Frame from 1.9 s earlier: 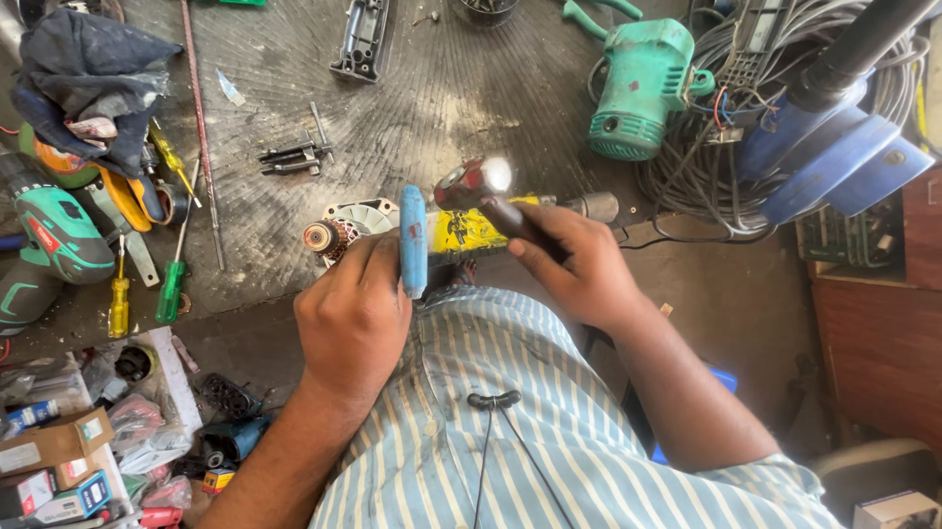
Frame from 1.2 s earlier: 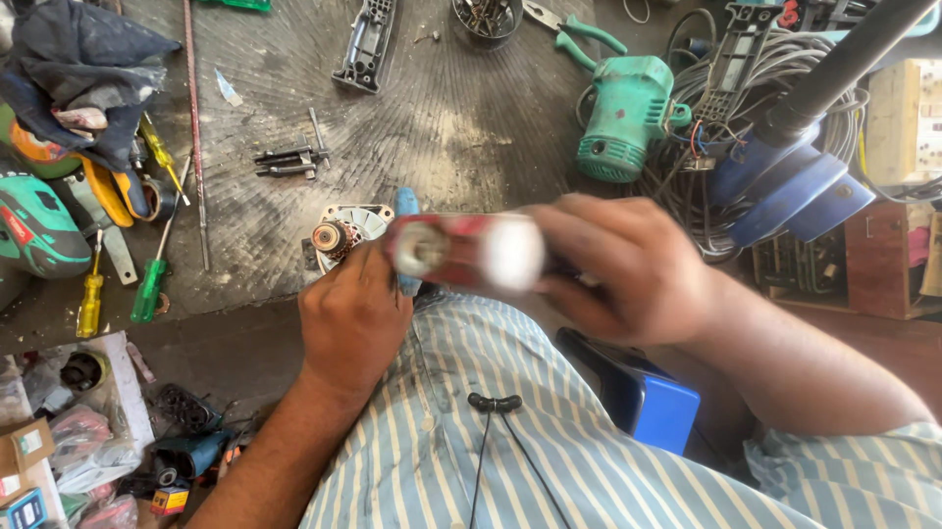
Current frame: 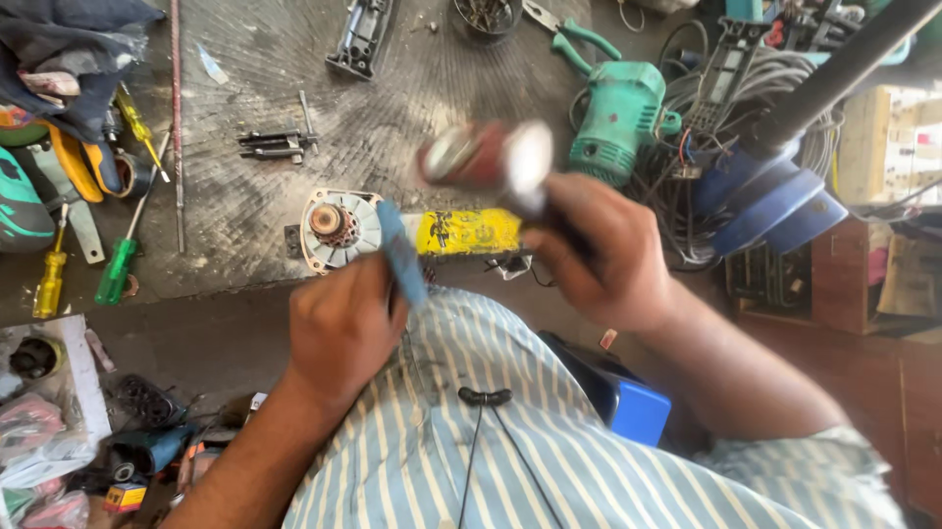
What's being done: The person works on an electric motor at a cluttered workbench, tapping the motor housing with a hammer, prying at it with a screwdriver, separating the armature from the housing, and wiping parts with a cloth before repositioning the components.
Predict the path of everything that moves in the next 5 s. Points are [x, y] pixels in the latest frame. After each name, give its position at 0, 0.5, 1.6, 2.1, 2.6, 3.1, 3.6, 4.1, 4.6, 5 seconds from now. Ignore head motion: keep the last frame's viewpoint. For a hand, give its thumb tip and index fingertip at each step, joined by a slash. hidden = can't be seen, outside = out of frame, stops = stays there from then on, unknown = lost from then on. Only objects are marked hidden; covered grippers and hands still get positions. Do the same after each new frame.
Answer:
red-headed hammer with dark handle: [527, 195] [479, 126] [485, 130] stops
blue T-handle key: [399, 257] [211, 171] [220, 172] stops
motor armature and gear housing with yellow barrel: [386, 232] [386, 232] [397, 233] [363, 244] [364, 242] [361, 250] [382, 239] [379, 235] [379, 202] [387, 191]
left hand: [407, 273]/[393, 256] [206, 213]/[186, 185] [361, 287]/[343, 185] [365, 284]/[349, 180] [364, 283]/[349, 178] [358, 282]/[351, 179] [347, 294]/[330, 183] [346, 291]/[336, 187] [361, 217]/[346, 150] [339, 203]/[321, 145]
right hand: [534, 236]/[534, 177] [463, 175]/[459, 131] [364, 283]/[340, 181] [359, 252]/[338, 222] [305, 228]/[381, 198] [342, 257]/[313, 215] [382, 292]/[389, 188] [374, 286]/[376, 195] [377, 251]/[389, 159] [401, 243]/[403, 153]

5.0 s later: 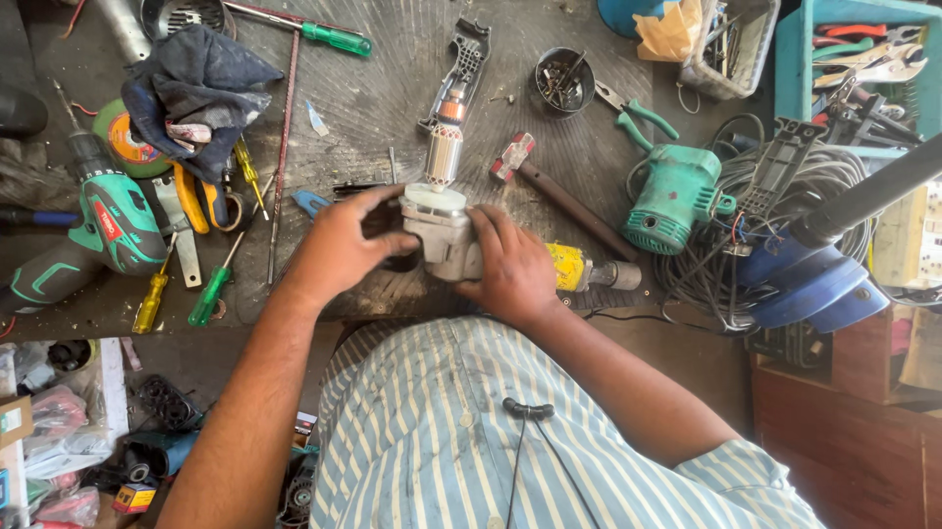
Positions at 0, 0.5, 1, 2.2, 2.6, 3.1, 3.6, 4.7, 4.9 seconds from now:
motor armature and gear housing with yellow barrel: [456, 241] [461, 240] [455, 256] [451, 263] stops
left hand: [411, 247]/[399, 194] [411, 221]/[409, 192] [410, 260]/[407, 214] [414, 258]/[406, 230] [426, 258]/[407, 226] stops
right hand: [461, 288]/[475, 209] [472, 290]/[484, 211] [465, 314]/[481, 225] [467, 318]/[475, 233] [468, 313]/[482, 243] [461, 309]/[479, 242] [467, 320]/[481, 245] stops

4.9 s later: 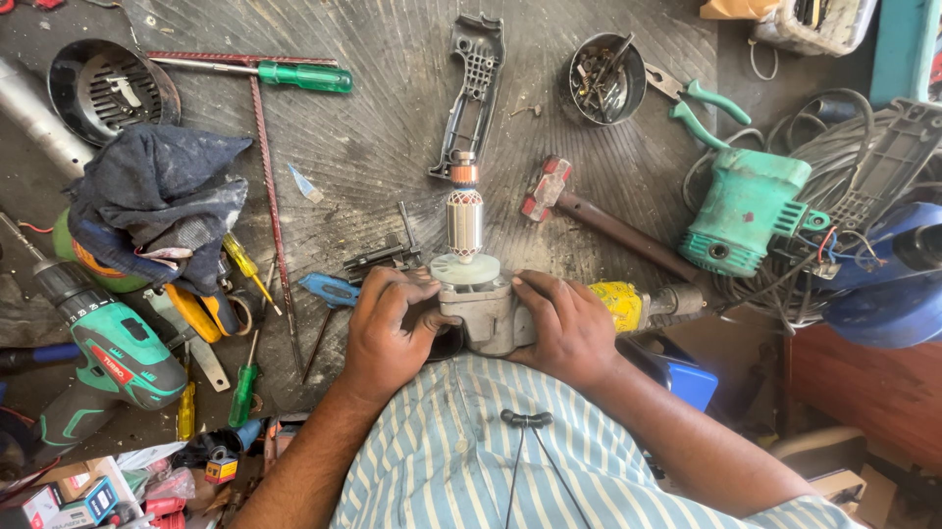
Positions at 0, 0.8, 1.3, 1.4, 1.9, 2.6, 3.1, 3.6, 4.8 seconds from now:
dark blue-grey cloth: [159, 197] [159, 197] [212, 366] [421, 418] [269, 471] [32, 347] [48, 312] [32, 297] [32, 297]
teal cordless drill: [115, 361] [115, 361] [115, 361] [115, 361] [115, 361] [115, 361] [115, 361] [128, 379] [76, 341]
left hand: [456, 314]/[434, 287] [268, 293]/[232, 260] [233, 377]/[204, 343] [407, 446]/[375, 389] [241, 414]/[287, 418] [163, 315]/[57, 292] [182, 395]/[52, 330] [143, 394]/[36, 364] [141, 369]/[106, 336]
right hand: [507, 355]/[518, 280] [494, 353]/[511, 268] [495, 476]/[443, 346] [502, 486]/[398, 375] outside/[309, 463] [464, 324]/[506, 273] [444, 316]/[487, 268] [442, 331]/[473, 298] [455, 327]/[477, 295]

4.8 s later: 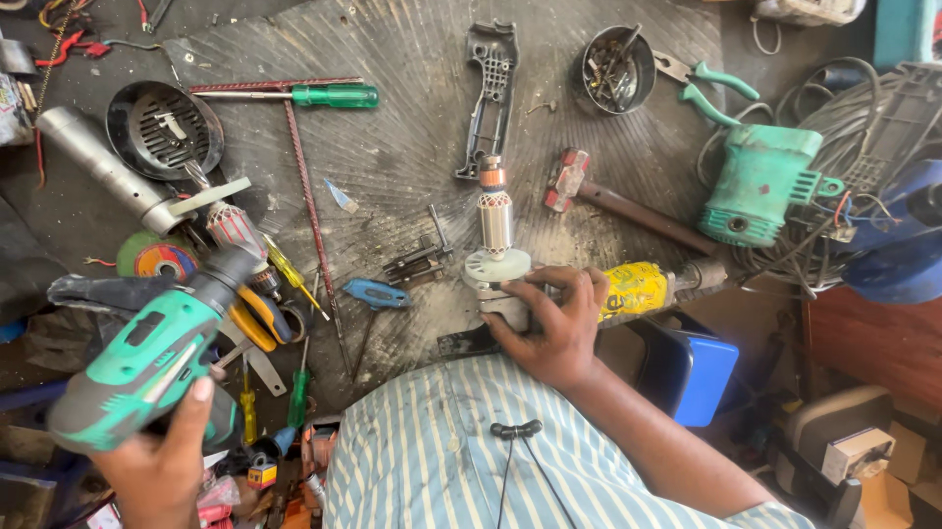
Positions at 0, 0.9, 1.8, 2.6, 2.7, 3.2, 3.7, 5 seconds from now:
motor armature and gear housing with yellow barrel: [521, 300] [521, 311] [538, 370] [537, 363] [539, 367] [542, 374] stops
teal cordless drill: [155, 360] [284, 352] [284, 352] [284, 352] [284, 352] [284, 352] [287, 328] [181, 428]
small green-handled screwdriver: [300, 385] [300, 385] [300, 385] [300, 385] [300, 385] [300, 385] hidden [393, 490]
left hand: [210, 381]/[176, 353] [507, 345]/[460, 255] [514, 419]/[492, 322] [370, 325]/[349, 293] [356, 329]/[335, 295] [234, 357]/[192, 334] [341, 350]/[292, 276] [437, 525]/outside
right hand: [489, 319]/[510, 287] [498, 337]/[536, 326] [541, 388]/[536, 315] [562, 369]/[536, 309] [576, 364]/[542, 301] [591, 247]/[601, 233] outside [727, 344]/[747, 343]

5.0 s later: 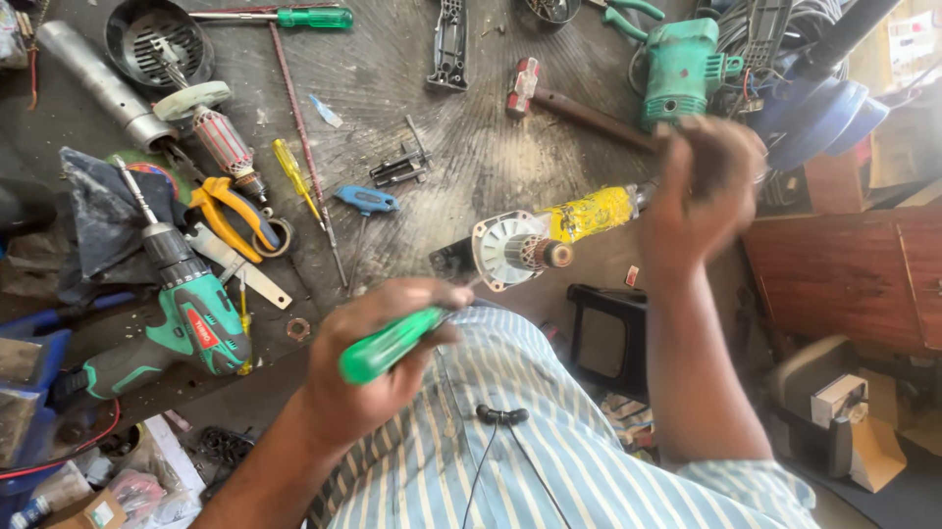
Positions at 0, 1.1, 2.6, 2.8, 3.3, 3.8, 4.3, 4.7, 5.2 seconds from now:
red-headed hammer with dark handle: [577, 113] [577, 113] [577, 113] [577, 113] [564, 99] [625, 118] [545, 193] [550, 186] [612, 252]
small green-handled screwdriver: [408, 332] [488, 312] [439, 280] [444, 306] [510, 258] [534, 277] [508, 290] [516, 280] hidden
left hand: [455, 335]/[421, 295] [498, 313]/[509, 277] [459, 304]/[474, 288] [461, 302]/[480, 284] [504, 273]/[527, 239] [521, 290]/[543, 243] [519, 301]/[529, 258] [530, 288]/[533, 257] [524, 299]/[535, 250]
right hand: [676, 145]/[691, 127] [533, 305]/[532, 207] [517, 305]/[512, 230] [563, 152]/[585, 103] [576, 115]/[584, 90] [601, 221]/[610, 135] [539, 259]/[531, 206] [557, 252]/[551, 185] [679, 269]/[654, 212]

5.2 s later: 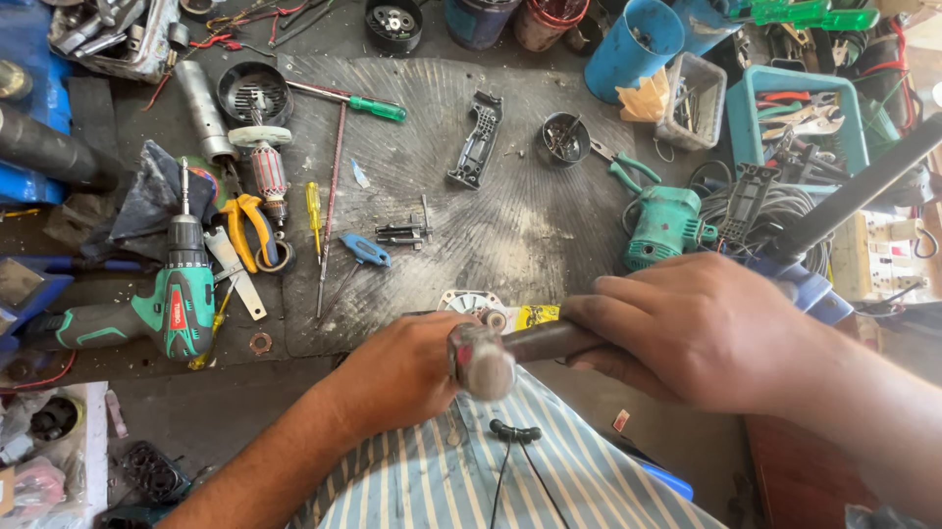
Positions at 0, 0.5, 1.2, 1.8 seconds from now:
red-headed hammer with dark handle: [537, 345] [559, 360] [696, 316] [540, 226]
small green-handled screwdriver: hidden hidden [464, 365] [457, 445]
left hand: [465, 378]/[486, 335] [445, 367]/[485, 332] [455, 375]/[477, 342] [455, 424]/[471, 408]
right hand: [593, 378]/[579, 320] [616, 385]/[603, 323] [631, 357]/[577, 304] [552, 259]/[558, 225]

